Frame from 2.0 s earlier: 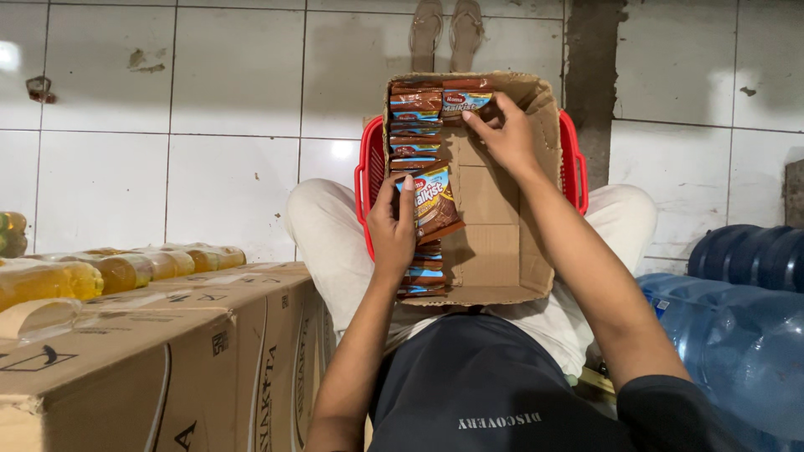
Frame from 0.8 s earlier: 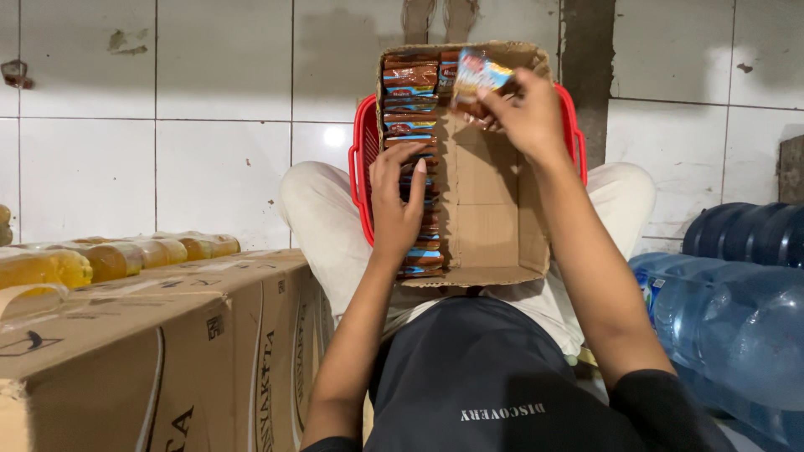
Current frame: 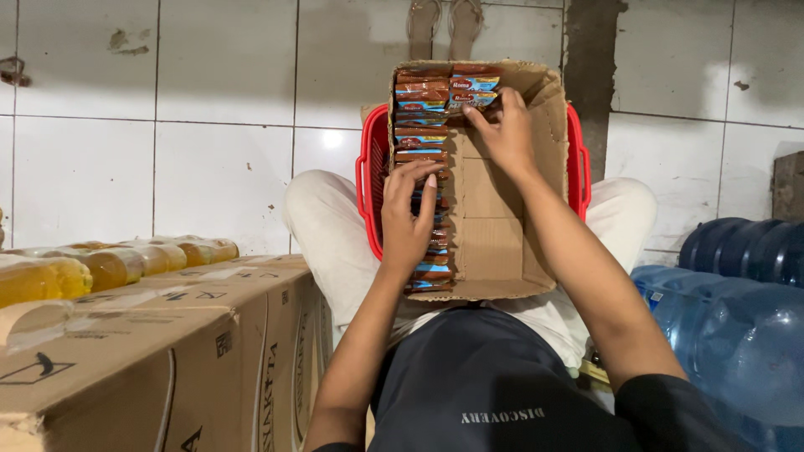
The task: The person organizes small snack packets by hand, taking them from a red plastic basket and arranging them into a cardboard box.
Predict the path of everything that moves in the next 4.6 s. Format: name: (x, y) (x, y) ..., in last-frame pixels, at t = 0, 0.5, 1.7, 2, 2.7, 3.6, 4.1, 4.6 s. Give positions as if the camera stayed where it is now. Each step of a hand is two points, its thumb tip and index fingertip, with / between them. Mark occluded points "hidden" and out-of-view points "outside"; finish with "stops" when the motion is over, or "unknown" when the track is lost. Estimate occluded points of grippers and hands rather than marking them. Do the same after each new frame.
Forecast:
open cardboard box: (477, 181) (477, 181) (442, 182) (450, 178) (428, 178) (427, 175) (421, 177) (418, 182)
brown and blue snack packet: (474, 97) (449, 112) stops
left hand: (431, 179)/(436, 168) (427, 179)/(431, 165) (355, 226)/(345, 213) (479, 222)/(486, 173) (502, 188)/(502, 137) (510, 186)/(512, 135) (513, 188)/(513, 137) (513, 192)/(513, 139)
right hand: (468, 109)/(490, 95) (475, 122)/(500, 98) (517, 201)/(514, 200) (556, 190)/(553, 174) (476, 149)/(500, 139) (526, 193)/(499, 153) (514, 211)/(498, 168) (509, 215)/(491, 172)

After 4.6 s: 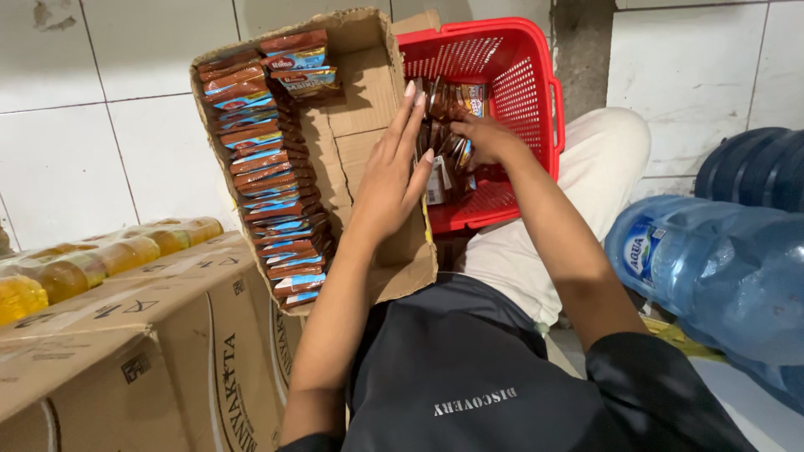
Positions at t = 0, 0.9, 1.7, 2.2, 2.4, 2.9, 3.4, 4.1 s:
open cardboard box: (317, 161) (311, 176) (316, 168) (315, 160) (316, 158) (309, 166) (314, 184) (367, 163)
bunch of brown and blue snack packets: (457, 148) (464, 199) (372, 230) (372, 230) (372, 230) (372, 230) hidden hidden
bunch of brown snack packets: hidden hidden (457, 173) (449, 152) (452, 151) (468, 125) (252, 314) (252, 314)
left hand: (431, 158)/(419, 98) (317, 129)/(294, 76) (422, 169)/(420, 125) (427, 171)/(425, 127) (428, 171)/(426, 127) (402, 167)/(396, 125) (238, 242)/(213, 215) (283, 225)/(267, 194)
right hand: (473, 171)/(450, 126) (465, 230)/(474, 182) (453, 159)/(450, 113) (470, 186)/(452, 153) (484, 179)/(455, 158) (469, 129)/(484, 96) (363, 245)/(373, 206) (465, 187)/(454, 152)

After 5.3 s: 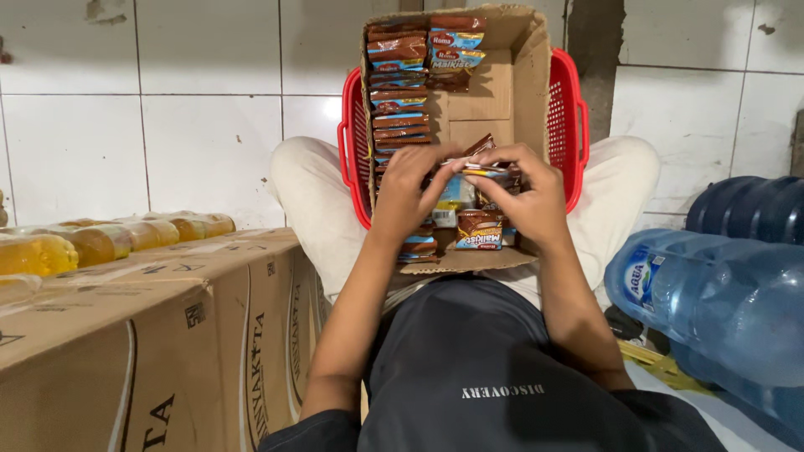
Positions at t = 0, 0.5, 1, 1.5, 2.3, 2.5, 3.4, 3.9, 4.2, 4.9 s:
brown and blue snack packet: (480, 169) (483, 126) (453, 76) stops
brown and blue snack packet: (480, 192) (480, 192) (480, 192) (480, 192) (489, 190) (498, 198) (422, 139) (406, 142) (397, 138) (411, 135)
brown and blue snack packet: hidden hidden hidden hidden hidden hidden (473, 156) (494, 128) (456, 125) (456, 146)
left hand: (455, 167)/(452, 143) (423, 144)/(419, 120) (428, 151)/(420, 125) (430, 150)/(421, 124) (431, 151)/(423, 126) (431, 150)/(423, 125) (409, 140)/(403, 129) (393, 136)/(391, 149) (390, 137)/(384, 121) (412, 140)/(400, 118)
right hand: (475, 182)/(488, 158) (480, 146)/(491, 126) (456, 89)/(490, 64) (450, 85)/(468, 74) (484, 207)/(480, 157) (497, 215)/(495, 180) (494, 163)/(468, 134) (522, 120)/(527, 114) (489, 137)/(506, 102) (467, 155)/(488, 131)

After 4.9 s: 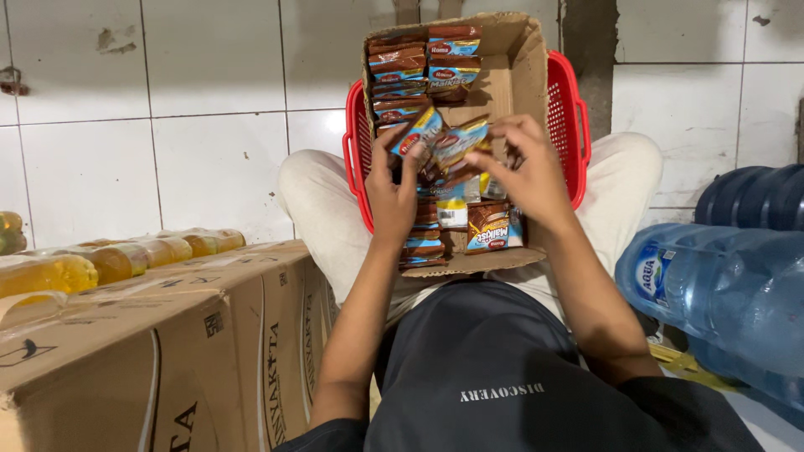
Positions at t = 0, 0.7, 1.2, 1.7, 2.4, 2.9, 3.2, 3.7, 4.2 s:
brown and blue snack packet: (420, 141) (412, 139) (420, 143) (421, 147) (454, 101) stops
brown and blue snack packet: (460, 149) (450, 90) (449, 87) (449, 90) hidden hidden hidden hidden hidden
brown and blue snack packet: (452, 205) (452, 205) (452, 205) (452, 205) (452, 205) (452, 205) (452, 205) (460, 200) (458, 159)
left hand: (418, 146)/(404, 125) (398, 139)/(391, 128) (405, 140)/(399, 132) (407, 143)/(402, 130) (415, 145)/(411, 126) (416, 147)/(421, 134) (415, 146)/(419, 134) (418, 150)/(423, 136) (445, 176)/(440, 134)
right hand: (471, 158)/(490, 134) (449, 97)/(462, 85) (448, 96)/(467, 99) (453, 123)/(477, 64) (451, 111)/(472, 94) (439, 111)/(466, 84) (456, 116)/(482, 86) (469, 181)/(472, 166) (467, 163)/(471, 153)

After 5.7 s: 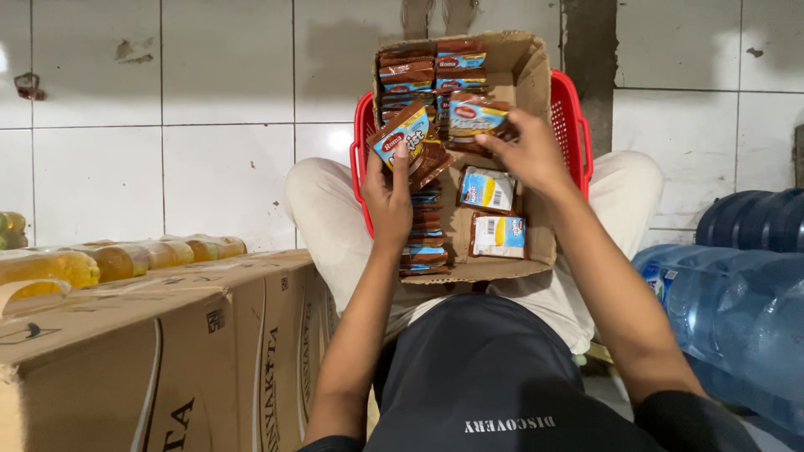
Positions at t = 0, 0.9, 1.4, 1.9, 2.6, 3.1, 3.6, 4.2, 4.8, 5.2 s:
brown and blue snack packet: (411, 146) (420, 132) (462, 110) (457, 122) (459, 124) (458, 122) (467, 122) stops
brown and blue snack packet: (477, 123) (460, 115) hidden hidden hidden hidden hidden hidden hidden hidden
brown and blue snack packet: (487, 191) (487, 191) (487, 191) (487, 191) (487, 191) (487, 191) (477, 189) (453, 171) (431, 157) (419, 149)
brown and blue snack packet: (499, 236) (499, 236) (499, 236) (499, 236) (499, 236) (499, 236) (499, 236) (499, 236) (476, 224) (442, 178)
left hand: (401, 149)/(401, 133) (411, 144)/(410, 128) (410, 148)/(415, 129) (407, 149)/(414, 133) (412, 149)/(419, 134) (413, 150)/(421, 135) (416, 151)/(424, 134) (439, 166)/(433, 161) (411, 152)/(414, 148) (405, 156)/(415, 148)
right hand: (481, 141)/(489, 121) (469, 126)/(491, 91) (471, 133)/(472, 117) (457, 140)/(487, 116) (454, 137)/(479, 105) (452, 136)/(478, 105) (469, 213)/(472, 166) (481, 177)/(470, 164) (499, 223)/(494, 205) (481, 204)/(464, 183)

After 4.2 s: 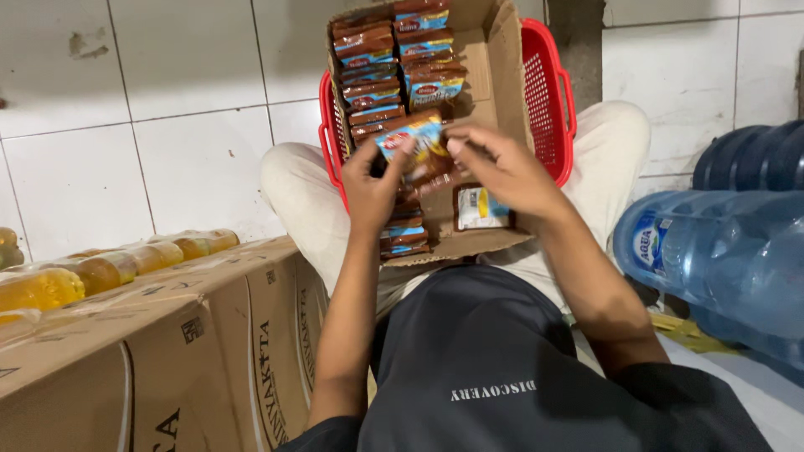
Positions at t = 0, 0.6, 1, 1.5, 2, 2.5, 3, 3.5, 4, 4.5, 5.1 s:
brown and blue snack packet: (417, 151) (392, 138) (381, 130) (393, 137) (377, 140) (382, 142) (384, 140) (388, 139) (448, 95) (433, 117) (426, 116)
brown and blue snack packet: (482, 208) (453, 202) (412, 157) (427, 159) (442, 100) (434, 109) (433, 107) (427, 110) hidden hidden hidden
left hand: (408, 145)/(403, 140) (376, 133)/(380, 128) (372, 137)/(383, 128) (397, 145)/(396, 136) (356, 134)/(369, 126) (363, 133)/(373, 121) (366, 131)/(375, 122) (371, 131)/(379, 127) (381, 131)/(360, 101) (369, 130)/(360, 104) (356, 129)/(366, 109)
right hand: (451, 153)/(440, 139) (477, 198)/(470, 180) (455, 180)/(433, 162) (440, 164)/(451, 127) (457, 104)/(460, 89) (435, 122)/(450, 88) (436, 121)/(455, 74) (443, 113)/(437, 85) (458, 103)/(466, 89) (438, 126)/(467, 96) (425, 136)/(449, 58)

